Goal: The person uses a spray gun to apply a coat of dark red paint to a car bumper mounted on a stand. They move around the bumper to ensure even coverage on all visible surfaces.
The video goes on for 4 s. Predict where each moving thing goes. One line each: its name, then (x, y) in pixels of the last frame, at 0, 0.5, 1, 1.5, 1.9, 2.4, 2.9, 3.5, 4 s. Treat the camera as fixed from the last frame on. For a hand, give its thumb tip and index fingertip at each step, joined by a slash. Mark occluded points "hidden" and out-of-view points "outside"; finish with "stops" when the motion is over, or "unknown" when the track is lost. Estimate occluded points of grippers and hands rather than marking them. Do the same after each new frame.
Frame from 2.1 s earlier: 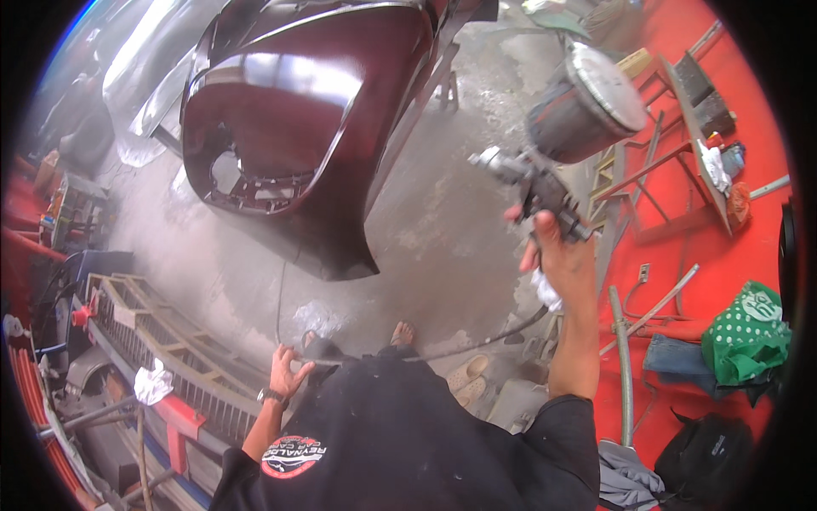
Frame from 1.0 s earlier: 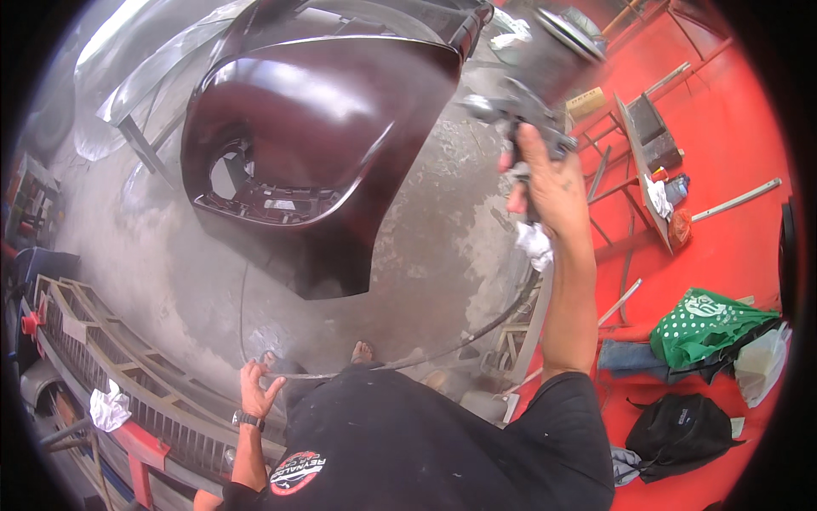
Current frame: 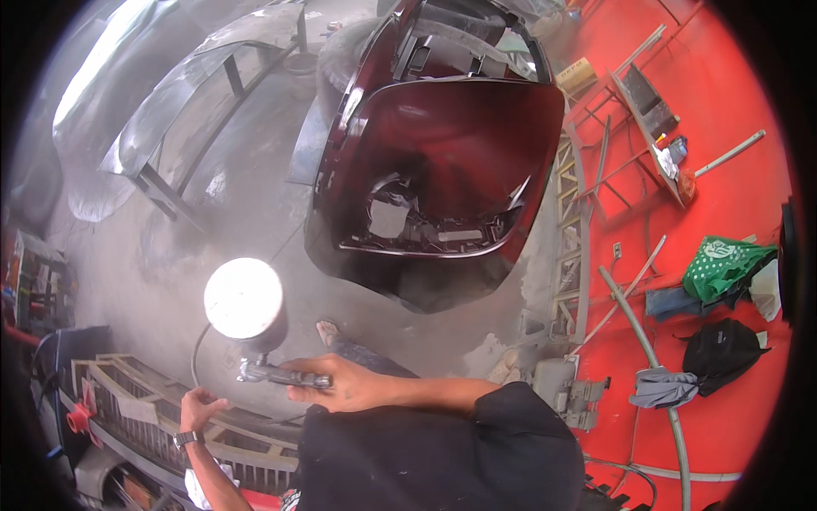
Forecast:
metal spray gun with paint cup: (259, 342) (175, 223) (185, 126) (255, 68) (284, 40) (324, 6) outside outside outside
black air hose: (198, 351) (126, 292) (147, 129) (207, 68) (225, 58) (270, 18) outside outside outside
left hand: (223, 404)/(210, 402) (122, 357)/(129, 355) (135, 162)/(137, 164) (196, 86)/(194, 91) (247, 53)/(250, 55) outside outside outside outside
right hand: (287, 397)/(277, 372) (179, 256)/(183, 255) (168, 147)/(179, 165) (232, 77)/(238, 87) (265, 43)/(269, 53) (304, 10)/(306, 17) outside outside outside

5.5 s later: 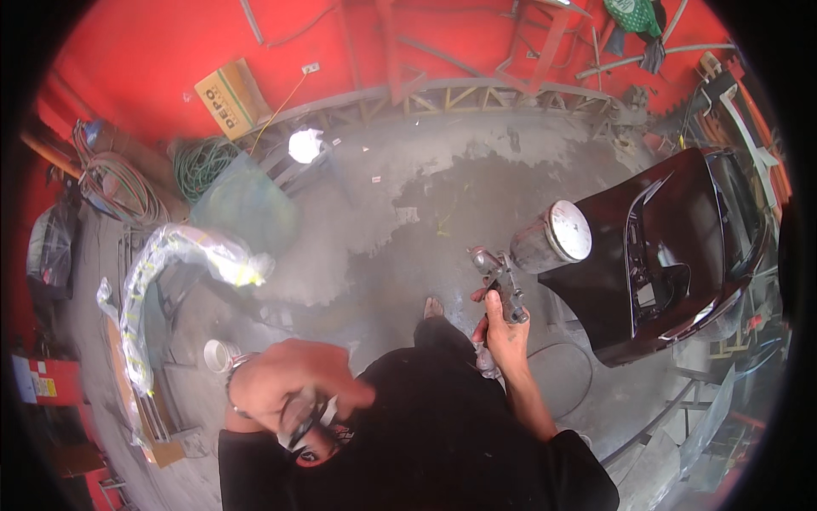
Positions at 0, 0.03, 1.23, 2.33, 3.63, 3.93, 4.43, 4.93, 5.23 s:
metal spray gun with paint cup: (517, 262) (519, 256) (543, 106) (655, 66) (752, 125) (745, 140) (758, 202) (759, 252) (777, 231)
black air hose: (581, 355) (581, 349) (560, 232) (581, 70) (657, 70) (655, 74) (671, 101) (677, 119) (684, 112)
left hand: (349, 441)/(366, 383) (343, 438)/(363, 377) (440, 36)/(460, 38) (562, 85)/(568, 88) (656, 93)/(654, 95) (660, 103)/(659, 103) (678, 123)/(675, 121) (684, 130)/(681, 127) (683, 131)/(680, 127)
right hand: (489, 290)/(480, 289) (493, 284)/(484, 282) (516, 97)/(509, 113) (646, 54)/(632, 57) (751, 120)/(745, 141) (746, 138)/(735, 153) (762, 207)/(746, 220) (770, 251)/(749, 264) (780, 233)/(765, 240)

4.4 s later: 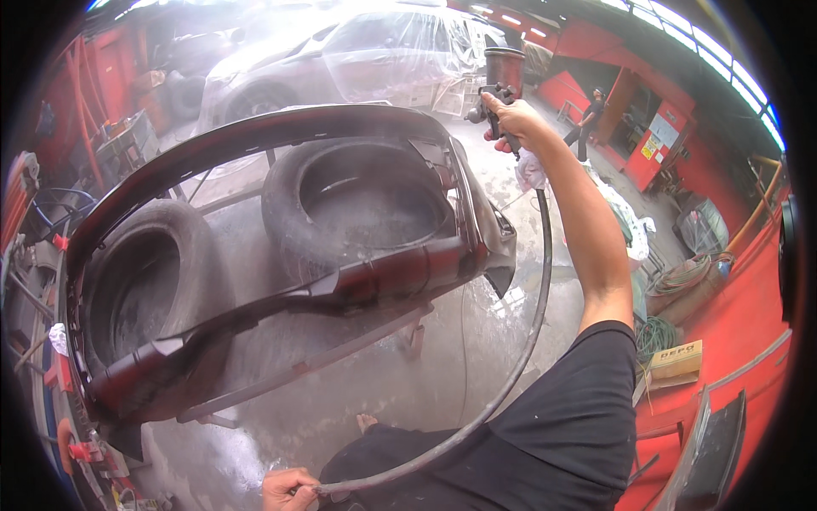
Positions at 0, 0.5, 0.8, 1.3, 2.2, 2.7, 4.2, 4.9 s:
metal spray gun with paint cup: (500, 97) (498, 96) (457, 64) (175, 58) (85, 146) (421, 62) (39, 242) (37, 270)
black air hose: (492, 409) (478, 357) (465, 377) (280, 494) outside (403, 450) (180, 497) (180, 509)
left hand: (315, 485)/(321, 493) (312, 455)/(317, 467) (299, 465)/(304, 477) outside outside (258, 500)/(269, 503) outside outside
right hand: (479, 90)/(487, 116) (489, 82)/(495, 106) (443, 57)/(448, 85) (152, 63)/(184, 86) (68, 154)/(87, 170) (404, 49)/(408, 85) (39, 265)/(63, 255) (40, 284)/(61, 278)

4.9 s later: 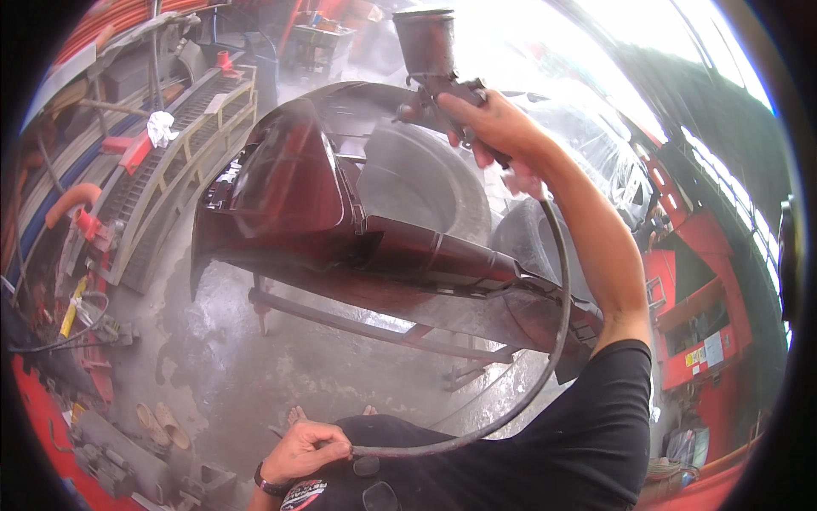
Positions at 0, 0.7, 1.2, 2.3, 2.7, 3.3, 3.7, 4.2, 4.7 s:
metal spray gun with paint cup: (434, 84) (433, 46) (393, 29) (656, 250) (659, 256) (523, 107) (514, 253) (541, 301) (496, 447)
black air hose: (536, 386) (513, 373) (492, 363) (583, 408) (574, 416) (491, 415) (451, 471) (454, 480) (369, 459)
left hand: (349, 445)/(349, 455) (338, 445)/(341, 453) (325, 451)/(328, 459) (459, 419)/(449, 427) (428, 411)/(419, 419) (328, 428)/(327, 433) (319, 430)/(315, 433) (335, 439)/(328, 438) (342, 448)/(337, 443)
right hand: (442, 102)/(445, 123) (422, 56)/(428, 82) (378, 38)/(385, 60) (652, 244)/(641, 257) (654, 259)/(643, 265) (531, 120)/(518, 142) (511, 316)/(502, 296) (524, 350)/(498, 344) (478, 470)/(460, 460)

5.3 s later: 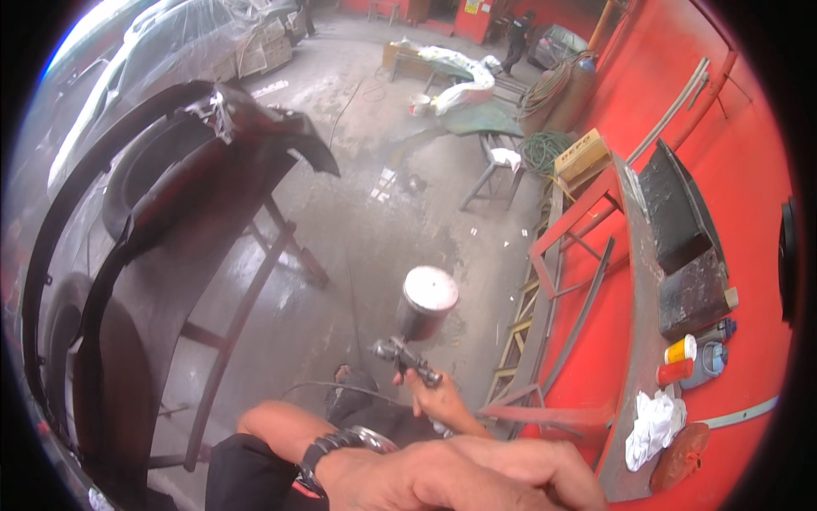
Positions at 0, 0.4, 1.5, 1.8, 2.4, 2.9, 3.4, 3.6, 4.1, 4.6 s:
metal spray gun with paint cup: (414, 335) (445, 263) (436, 107) (423, 103) (397, 83) (398, 118) (379, 129) (373, 149) (368, 169) (356, 172)
black air hose: (334, 386) (351, 257) (376, 253) (383, 237) (363, 253) (441, 205) (398, 244) (416, 266) (403, 266) (382, 275)
left hand: outside (431, 272)/(453, 281) (434, 243)/(433, 248) (433, 241)/(428, 241) (423, 260)/(421, 266) (406, 297)/(404, 322) (377, 327)/(382, 349) (391, 336)/(396, 356) (380, 335)/(378, 361) (368, 357)/(371, 381)
right hand: (405, 371)/(398, 381) (446, 292)/(433, 306) (455, 109)/(434, 128) (442, 101)/(423, 124) (419, 80)/(400, 102) (412, 118)/(402, 140) (396, 139)/(386, 158) (387, 158)/(373, 181) (376, 175)/(361, 194) (367, 176)/(343, 196)

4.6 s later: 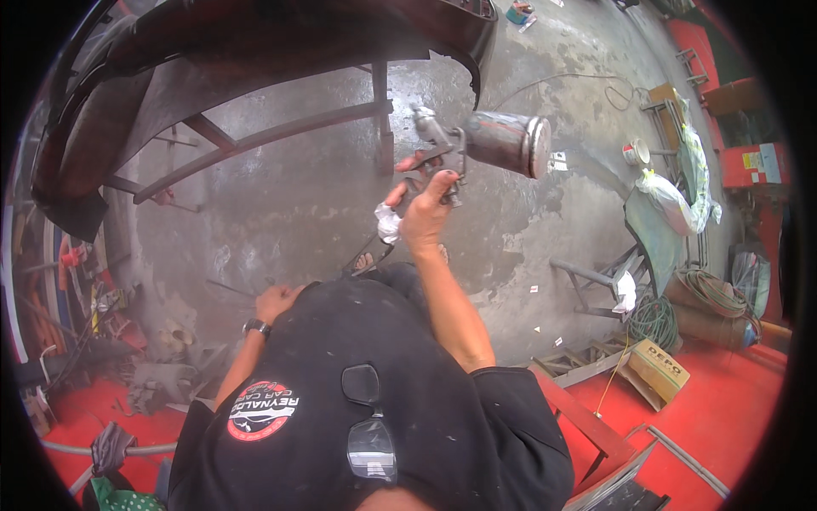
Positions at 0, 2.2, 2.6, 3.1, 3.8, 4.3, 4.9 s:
metal spray gun with paint cup: (460, 151) (581, 153) outside outside (538, 6) (597, 88) outside
black air hose: (370, 262) (455, 305) (392, 252) (407, 267) (487, 262) (541, 265) (474, 220)
left hand: (300, 288)/(286, 301) (349, 284)/(335, 295) (357, 274)/(346, 286) (386, 269)/(377, 275) (379, 273)/(365, 282) (403, 276)/(384, 291) (394, 268)/(381, 280)
right hand: (457, 173)/(417, 156) (583, 152)/(548, 164) outside/(366, 18) (276, 85)/(325, 52) (540, 18)/(519, 60) (597, 85)/(577, 109) outside

